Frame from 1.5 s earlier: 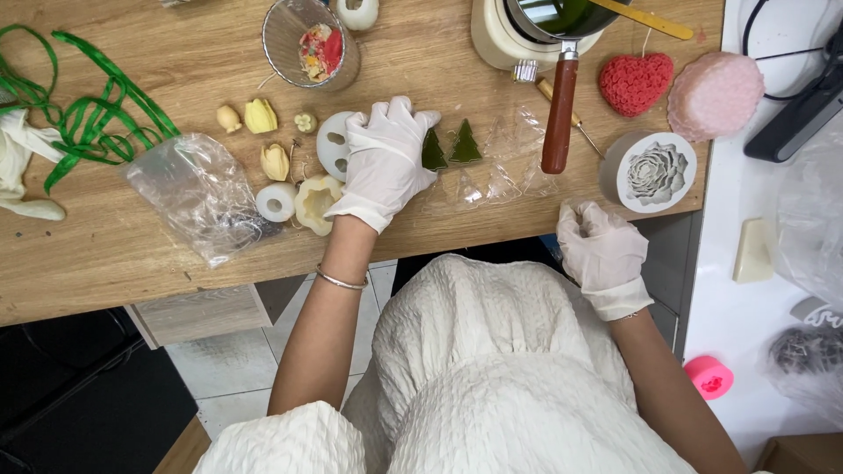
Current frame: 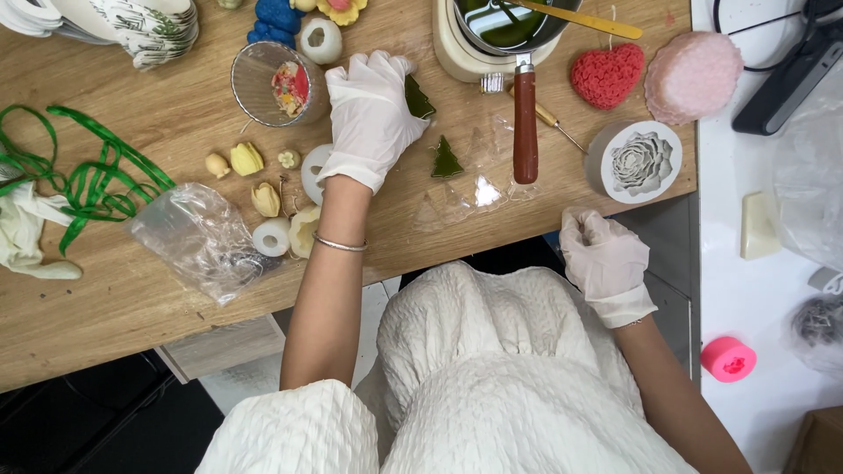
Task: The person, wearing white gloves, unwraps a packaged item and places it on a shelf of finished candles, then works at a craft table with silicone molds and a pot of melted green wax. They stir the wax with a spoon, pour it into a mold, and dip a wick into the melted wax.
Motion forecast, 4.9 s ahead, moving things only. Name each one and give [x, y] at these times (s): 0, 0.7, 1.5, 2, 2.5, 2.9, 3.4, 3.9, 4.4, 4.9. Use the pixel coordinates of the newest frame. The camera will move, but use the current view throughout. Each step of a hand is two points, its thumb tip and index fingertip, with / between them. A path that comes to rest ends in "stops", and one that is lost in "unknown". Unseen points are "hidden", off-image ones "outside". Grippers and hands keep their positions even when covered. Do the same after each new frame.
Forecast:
round white silicone mold with four holes: [316, 171] [316, 171] [316, 171] [316, 171] [316, 171] [322, 192] [329, 206] [249, 230] [232, 245] [234, 240]
pale yellow silicone mold: [306, 232] [306, 232] [306, 232] [306, 232] [306, 232] [311, 237] [339, 261] stops
crumpled white tissue: [580, 225] [552, 238] hidden hidden hidden hidden [283, 310] [250, 307] [216, 304] [257, 316]
small torn piece of tissue: hidden hidden hidden hidden hidden hidden hidden [342, 215] [394, 175] [445, 147]
left hand: [430, 115]/[406, 66] [406, 187]/[328, 124] [336, 288]/[339, 270] [371, 308]/[388, 291] [342, 312]/[345, 333] [327, 265]/[241, 237] [293, 293]/[263, 270] [216, 250]/[218, 247] [225, 274]/[196, 265] [264, 300]/[254, 283]
right hand: [567, 220]/[573, 229] [563, 261]/[566, 219] [686, 123]/[686, 113] [623, 202]/[656, 138] [485, 250]/[482, 227] [326, 224]/[249, 192] [296, 274]/[266, 202] [342, 226]/[353, 208] [396, 176]/[395, 173] [452, 146]/[448, 140]

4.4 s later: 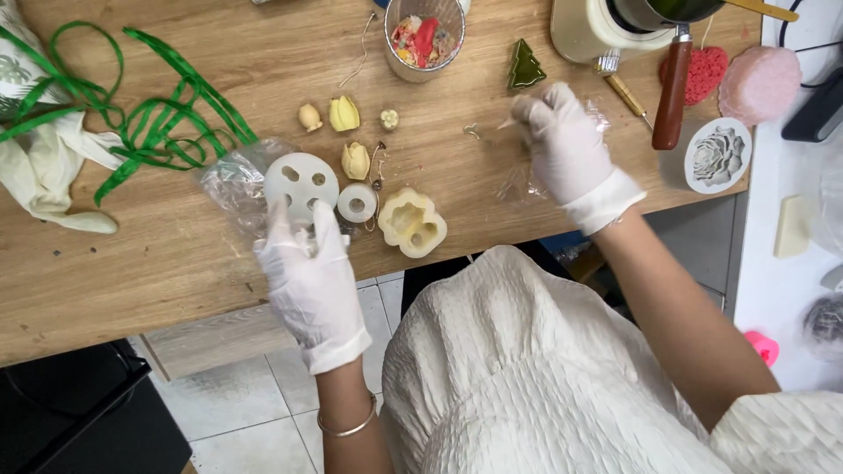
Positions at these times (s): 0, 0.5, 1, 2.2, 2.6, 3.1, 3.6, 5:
green wax tree in clear mold: [532, 132] [532, 132] [532, 132] [550, 121] [546, 117] [559, 118] stops
crumpled white tissue: [306, 242] [346, 263] [337, 264] [373, 256] [372, 258] [375, 260] [376, 259] hidden
small torn piece of tissue: [508, 122] [533, 112] [533, 108] hidden hidden [536, 126] [528, 126] [476, 127]
left hand: [329, 205]/[282, 196] [361, 243]/[343, 225] [347, 244]/[335, 228] [371, 230]/[364, 215] [368, 232]/[361, 217] [371, 235]/[364, 217] [370, 230]/[366, 217] [456, 169]/[429, 117]
right hand: [513, 123]/[509, 121] [542, 111]/[538, 105] [553, 110]/[543, 105] [529, 133]/[535, 142] [532, 128]/[536, 119] [532, 123]/[534, 137] [520, 130]/[526, 136] [467, 132]/[473, 133]

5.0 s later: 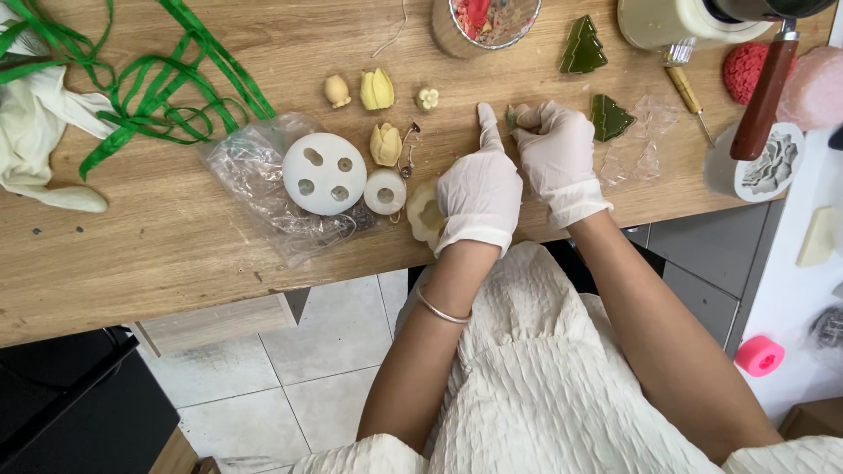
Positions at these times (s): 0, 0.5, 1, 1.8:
crumpled white tissue: hidden [531, 195] [794, 140] [799, 56]
small torn piece of tissue: [523, 117] [538, 116] outside outside
left hand: [499, 166]/[473, 104] [529, 150]/[526, 105] outside outside
right hand: [512, 122]/[518, 123] [547, 127]/[546, 106] outside outside

